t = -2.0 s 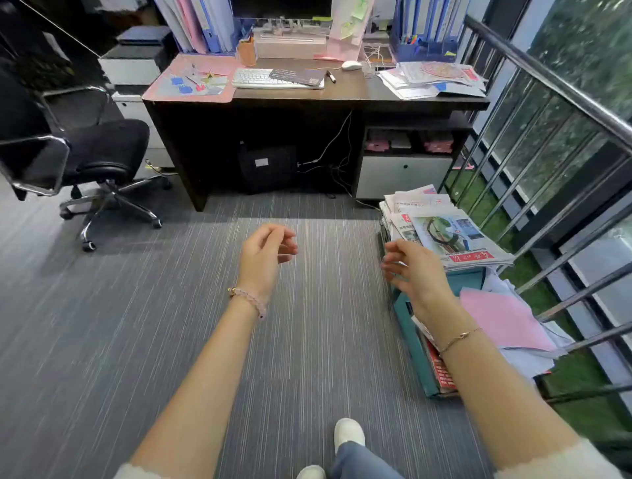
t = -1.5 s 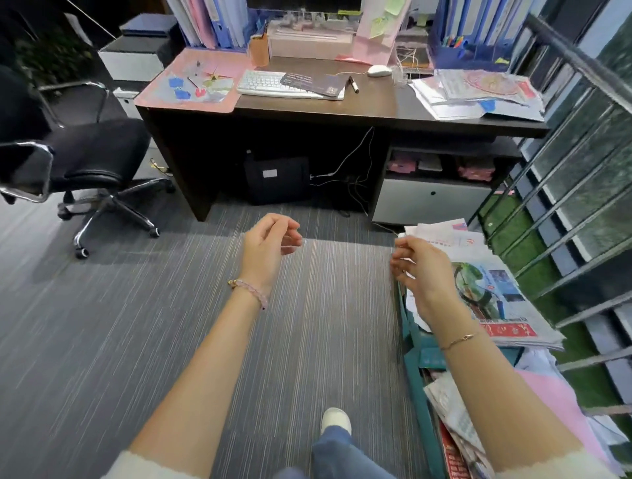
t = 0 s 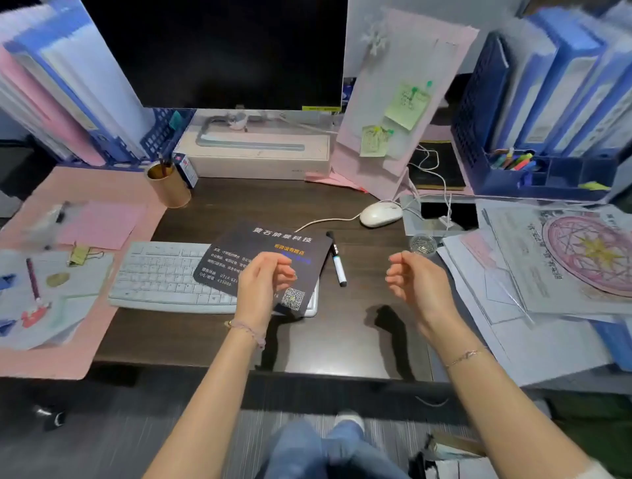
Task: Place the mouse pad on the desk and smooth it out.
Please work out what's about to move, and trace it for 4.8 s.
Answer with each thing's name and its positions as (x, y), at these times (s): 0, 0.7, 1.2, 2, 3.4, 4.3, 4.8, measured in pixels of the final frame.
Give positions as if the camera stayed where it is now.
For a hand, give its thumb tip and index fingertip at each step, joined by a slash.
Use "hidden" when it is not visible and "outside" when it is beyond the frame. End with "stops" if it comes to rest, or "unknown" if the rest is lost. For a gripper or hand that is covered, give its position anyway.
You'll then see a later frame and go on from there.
black printed mouse pad: (259, 259) (265, 265) (267, 264) (375, 290) (391, 319) stops
left hand: (277, 259)/(291, 264) (218, 198)/(233, 219) (230, 229)/(233, 223) (322, 265)/(317, 259) (330, 287)/(323, 283) (362, 292)/(348, 268) (358, 286)/(347, 264)
right hand: (398, 257)/(388, 259) (322, 250)/(329, 248) (314, 257)/(317, 252) (432, 274)/(434, 268) (448, 299)/(454, 301) (421, 294)/(430, 272) (417, 293)/(425, 271)

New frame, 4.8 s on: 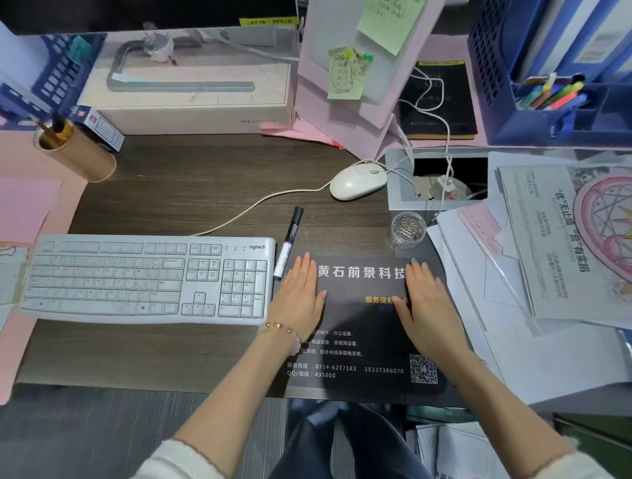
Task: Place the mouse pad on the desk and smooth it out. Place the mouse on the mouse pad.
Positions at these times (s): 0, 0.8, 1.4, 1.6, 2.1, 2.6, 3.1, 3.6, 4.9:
white wired mouse: (357, 181) (357, 181) (357, 181) (357, 181) (357, 181) (357, 181) (360, 182) (351, 214) (361, 329)
left hand: (322, 285)/(311, 255) (325, 304)/(310, 269) (311, 341)/(300, 304) (308, 342)/(294, 308) (302, 333)/(297, 318) (325, 154)/(333, 162) (348, 150)/(357, 173) (316, 190)/(336, 203) (328, 304)/(354, 310)
right hand: (396, 294)/(409, 262) (392, 320)/(411, 288) (404, 354)/(418, 321) (409, 352)/(423, 322) (414, 352)/(426, 323) (365, 207)/(370, 188) (362, 185)/(359, 174) (368, 210)/(358, 188) (380, 329)/(366, 302)

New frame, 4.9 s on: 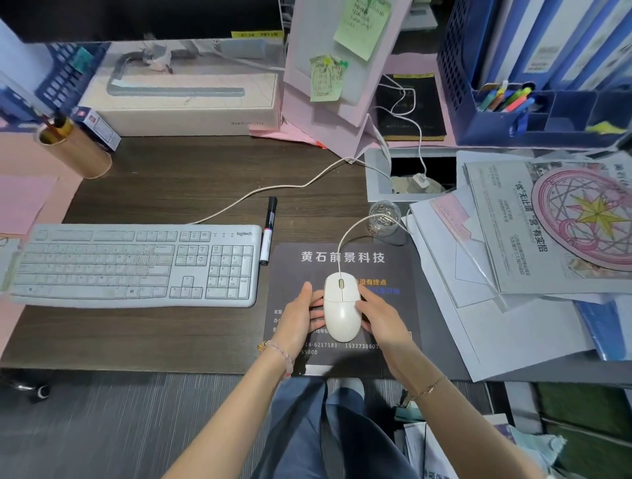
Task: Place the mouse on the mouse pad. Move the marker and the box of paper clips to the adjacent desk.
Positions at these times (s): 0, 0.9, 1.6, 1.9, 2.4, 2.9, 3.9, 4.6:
black and white marker: (268, 231) (268, 231) (267, 220) (268, 215) (279, 182) (192, 242) outside outside
clear round box of paper clips: (384, 218) (384, 218) (385, 217) (383, 215) (382, 172) (299, 198) outside (26, 199)
left hand: (310, 280)/(334, 287) (268, 193)/(260, 196) (275, 199)/(261, 210) (275, 194)/(265, 204) (273, 161)/(276, 167) (181, 208)/(181, 217) outside outside
right hand: (358, 303)/(345, 281) (436, 232)/(428, 226) (400, 233)/(377, 202) (388, 233)/(377, 205) (375, 183)/(384, 158) (297, 215)/(300, 184) outside (12, 210)/(32, 189)

